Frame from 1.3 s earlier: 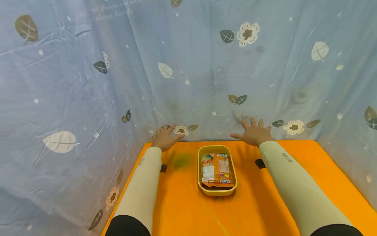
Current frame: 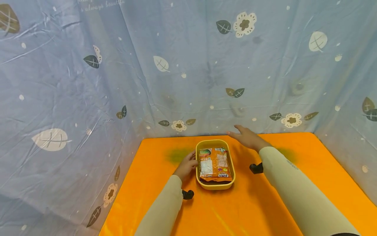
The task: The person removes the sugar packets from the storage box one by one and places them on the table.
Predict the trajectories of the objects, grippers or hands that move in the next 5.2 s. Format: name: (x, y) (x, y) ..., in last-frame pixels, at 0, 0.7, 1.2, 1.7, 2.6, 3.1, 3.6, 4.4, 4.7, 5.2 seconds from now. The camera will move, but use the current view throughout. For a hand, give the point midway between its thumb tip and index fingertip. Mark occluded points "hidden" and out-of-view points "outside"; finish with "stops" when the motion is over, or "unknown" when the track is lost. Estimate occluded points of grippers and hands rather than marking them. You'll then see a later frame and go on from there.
orange candy packet: (214, 164) (214, 164) (214, 164) (211, 166) (211, 165) (212, 163) (218, 156) (234, 151) (240, 152) (245, 153)
right hand: (233, 129) (228, 134) (217, 143) (214, 151) (214, 156) (216, 152) (224, 145) (240, 142) (246, 142) (253, 144)

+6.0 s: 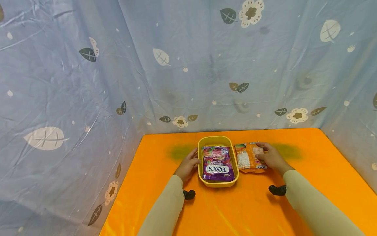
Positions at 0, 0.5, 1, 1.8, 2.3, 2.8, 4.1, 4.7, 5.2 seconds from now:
purple Fox's candy packet: (218, 164) (218, 164) (218, 164) (218, 164) (218, 164) (218, 164) (204, 166) (204, 164) (207, 162)
right hand: (258, 150) (260, 151) (271, 150) (278, 147) (263, 143) (244, 141) (217, 147) (218, 150) (217, 152)

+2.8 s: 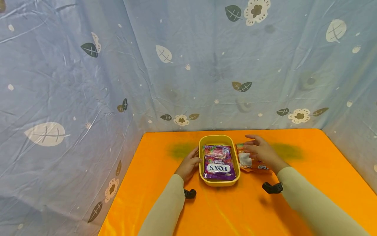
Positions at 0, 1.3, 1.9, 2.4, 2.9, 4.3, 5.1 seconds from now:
purple Fox's candy packet: (219, 163) (217, 163) (216, 163) (216, 163) (216, 163) (223, 156) (239, 151)
right hand: (246, 140) (219, 146) (219, 149) (219, 151) (219, 151) (228, 143) (245, 137)

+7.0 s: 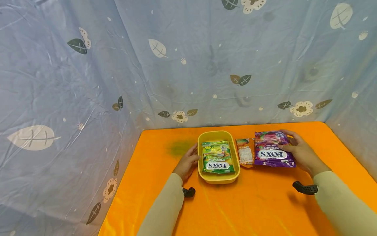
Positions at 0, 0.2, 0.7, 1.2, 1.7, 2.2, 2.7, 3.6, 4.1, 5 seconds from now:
right hand: (280, 136) (282, 138) (284, 140) (288, 140) (290, 140) (294, 137) (288, 133) (263, 131) (246, 133) (226, 139)

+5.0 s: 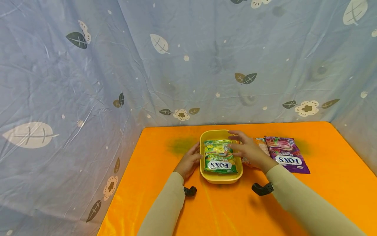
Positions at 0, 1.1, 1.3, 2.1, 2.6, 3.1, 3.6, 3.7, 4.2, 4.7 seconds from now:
right hand: (229, 138) (224, 143) (225, 144) (221, 145) (222, 144) (221, 146) (220, 146) (220, 146) (221, 144) (223, 142)

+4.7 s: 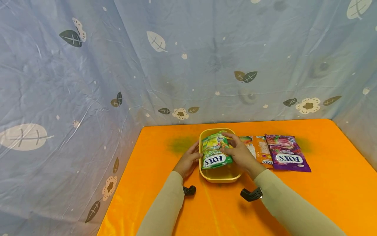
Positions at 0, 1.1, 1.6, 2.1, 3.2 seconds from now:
green Fox's candy packet: (217, 151) (231, 144) (246, 145) (259, 151) (266, 181)
right hand: (223, 141) (242, 134) (257, 136) (272, 141) (277, 173)

